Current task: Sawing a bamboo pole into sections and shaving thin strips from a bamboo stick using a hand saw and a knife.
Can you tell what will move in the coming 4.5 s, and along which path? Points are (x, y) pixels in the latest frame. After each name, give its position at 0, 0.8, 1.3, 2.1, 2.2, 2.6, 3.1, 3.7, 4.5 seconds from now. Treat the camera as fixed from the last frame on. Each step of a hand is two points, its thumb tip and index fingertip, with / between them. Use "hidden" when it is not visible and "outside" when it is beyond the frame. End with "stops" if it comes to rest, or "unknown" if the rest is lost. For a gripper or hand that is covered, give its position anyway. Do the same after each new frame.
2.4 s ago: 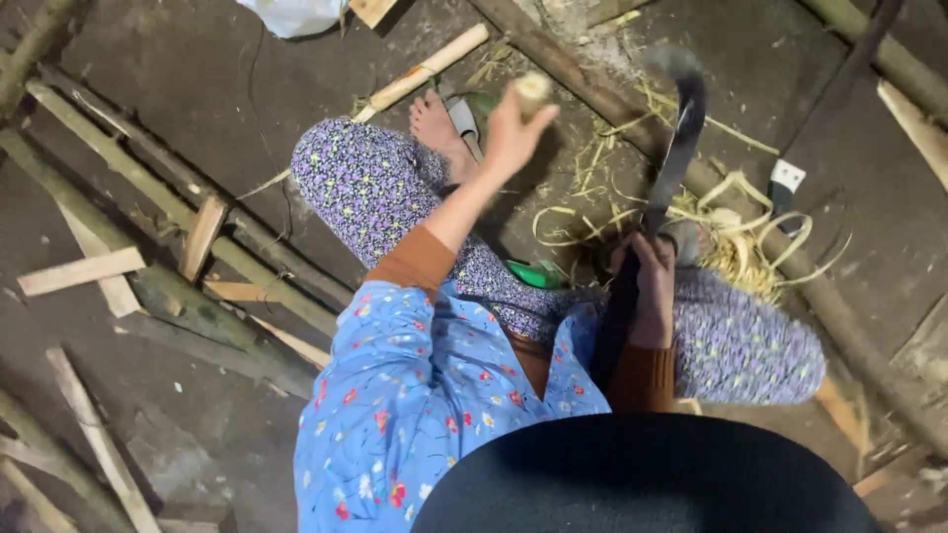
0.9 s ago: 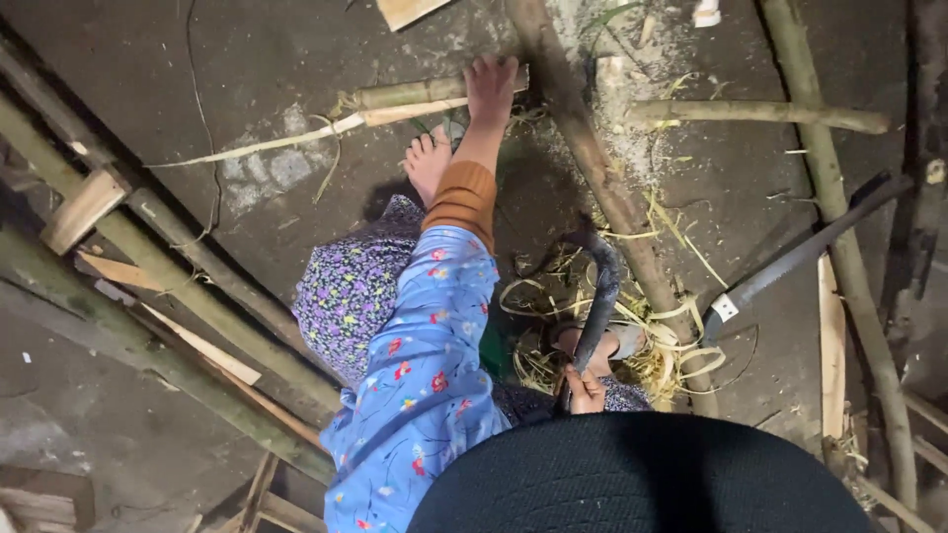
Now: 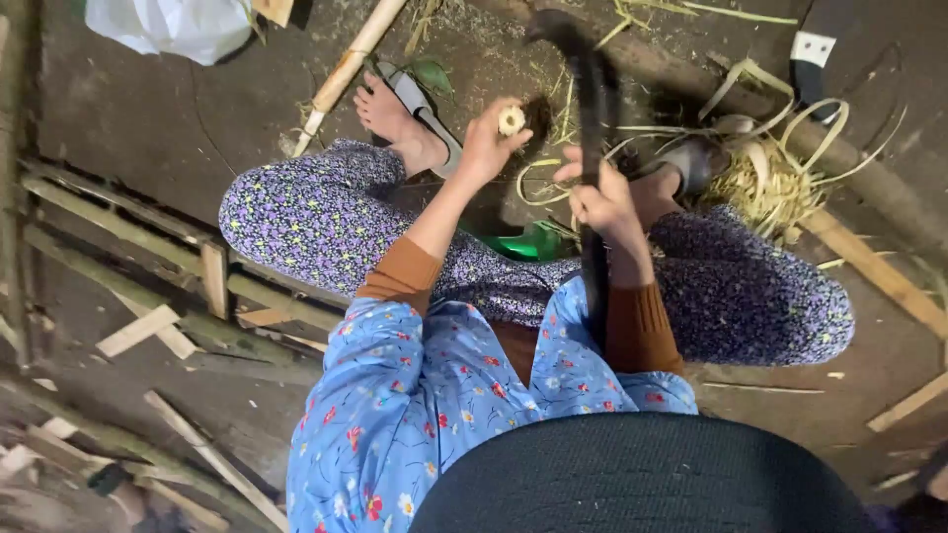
curved black machete knife: (591, 155) (589, 202) (594, 203) (656, 218) (633, 230) (574, 208) (622, 223) (563, 212) (573, 204)
short bamboo stick: (512, 121) (563, 174) (565, 172) (526, 161) (531, 165) (542, 179) (518, 172) (535, 178) (542, 180)
left hand: (529, 141)/(519, 107) (575, 187)/(567, 153) (567, 185)/(563, 155) (538, 177)/(527, 151) (542, 177)/(532, 150) (554, 191)/(541, 164) (526, 183)/(517, 154) (543, 191)/(539, 158) (543, 194)/(547, 162)
right hand: (575, 193)/(569, 156) (588, 191)/(573, 179) (590, 194)/(580, 169) (660, 186)/(664, 157) (638, 191)/(634, 163) (571, 191)/(564, 167) (623, 177)/(626, 161) (561, 195)/(553, 169) (576, 185)/(565, 160)

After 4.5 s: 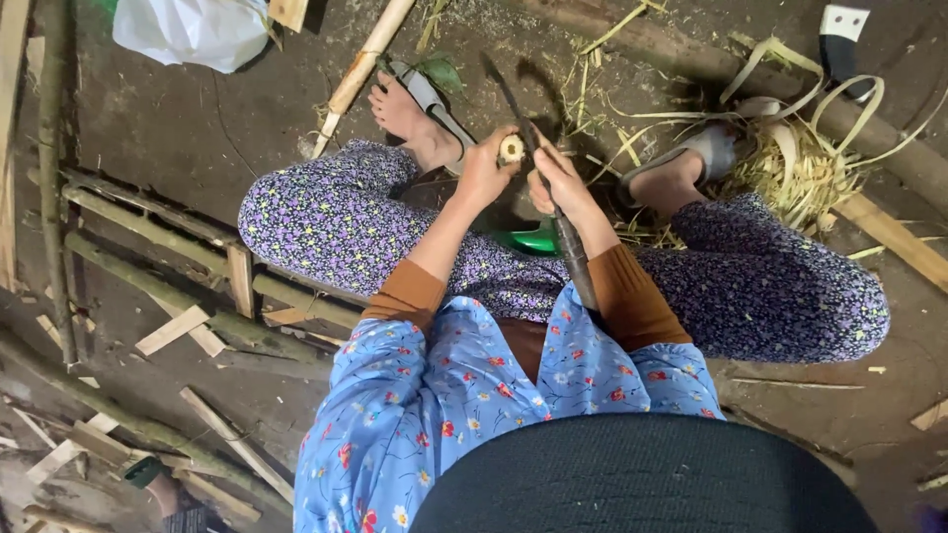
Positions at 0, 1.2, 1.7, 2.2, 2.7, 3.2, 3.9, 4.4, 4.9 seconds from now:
curved black machete knife: (542, 170) (543, 155) (585, 157) (586, 158) (580, 163) (562, 163) (539, 161) (533, 160) (555, 149)
short bamboo stick: (511, 150) (439, 94) (308, 106) (267, 119) (249, 97) (222, 118) (513, 134) (511, 143) (514, 153)
left hand: (514, 164)/(513, 130) (468, 83)/(438, 71) (251, 64)/(234, 67) (179, 94)/(151, 94) (151, 61)/(122, 50) (162, 84)/(150, 77) (537, 156)/(516, 114) (529, 162)/(531, 130) (521, 170)/(525, 131)
right hand: (541, 150)/(528, 125) (533, 143)/(526, 116) (579, 130)/(581, 104) (579, 135)/(585, 108) (574, 149)/(582, 116) (552, 152)/(570, 110) (536, 175)/(532, 125) (528, 179)/(527, 126) (551, 160)/(547, 119)

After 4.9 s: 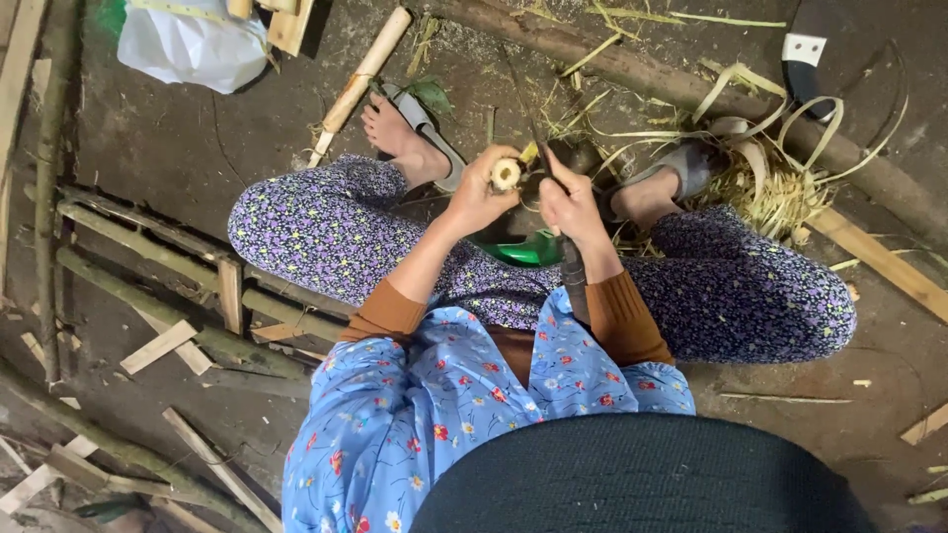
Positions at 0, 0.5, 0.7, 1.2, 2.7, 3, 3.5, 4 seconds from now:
curved black machete knife: (545, 170) (534, 177) (536, 173) (550, 180) (532, 183) (527, 177) (522, 172) (560, 166)
short bamboo stick: (507, 173) (511, 176) (506, 172) (425, 151) (503, 152) stops
left hand: (513, 190)/(517, 153) (523, 190)/(515, 154) (512, 186)/(505, 158) (390, 116)/(385, 118) (522, 163)/(512, 140) (528, 164)/(516, 145) (525, 165)/(514, 142) (520, 165)/(510, 141)
right hand: (542, 181)/(538, 142) (533, 190)/(529, 149) (533, 190)/(534, 149) (536, 180)/(549, 137) (520, 179)/(524, 143) (517, 182)/(523, 139) (515, 181)/(516, 139) (550, 167)/(554, 129)

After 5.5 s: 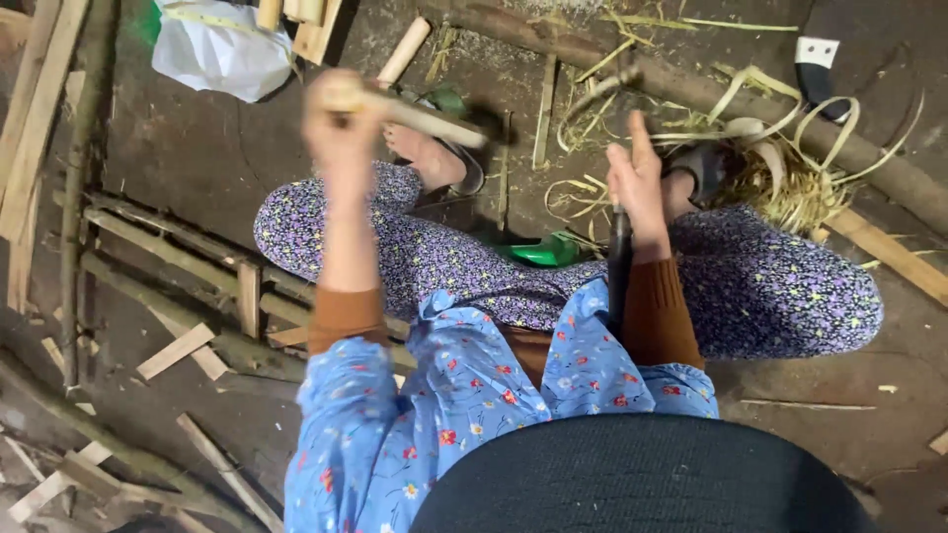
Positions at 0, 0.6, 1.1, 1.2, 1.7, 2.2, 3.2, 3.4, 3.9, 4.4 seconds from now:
curved black machete knife: (622, 185) (551, 178) (544, 177) (544, 177) (554, 175) (629, 169) (571, 187) (541, 182) (542, 179) (577, 193)
short bamboo stick: (403, 116) (524, 162) (525, 165) (526, 165) (529, 167) (382, 120) (505, 151) (514, 166) (521, 170) (526, 186)
left hand: (385, 104)/(356, 78) (545, 183)/(534, 150) (546, 188)/(532, 156) (547, 188)/(532, 157) (547, 181)/(533, 154) (299, 115)/(283, 99) (504, 157)/(489, 129) (532, 178)/(523, 147) (538, 185)/(534, 155) (543, 195)/(524, 167)
right hand: (608, 150)/(637, 109) (546, 198)/(554, 145) (545, 203)/(548, 159) (545, 203)/(547, 158) (552, 190)/(556, 147) (616, 153)/(631, 120) (557, 185)/(569, 131) (538, 211)/(549, 144) (540, 219)/(552, 157) (566, 196)/(560, 156)

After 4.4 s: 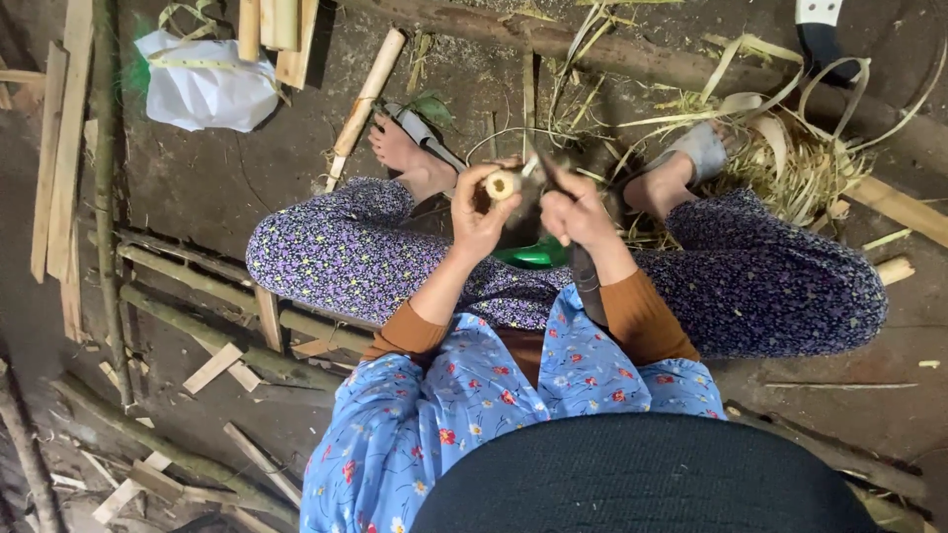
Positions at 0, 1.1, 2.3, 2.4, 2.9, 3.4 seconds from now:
curved black machete knife: (555, 190) (621, 160) (502, 195) (499, 190) (492, 184) (547, 168)
short bamboo stick: (502, 187) (304, 158) (478, 173) (485, 175) stops
left hand: (521, 193)/(498, 167) (194, 171)/(199, 148) (509, 187)/(489, 165) (514, 190)/(496, 173) (512, 192)/(499, 157) (504, 183)/(482, 156)
right hand: (545, 194)/(533, 152) (610, 155)/(624, 115) (517, 229)/(514, 167) (514, 230)/(512, 165) (506, 226)/(499, 167) (545, 176)/(540, 129)

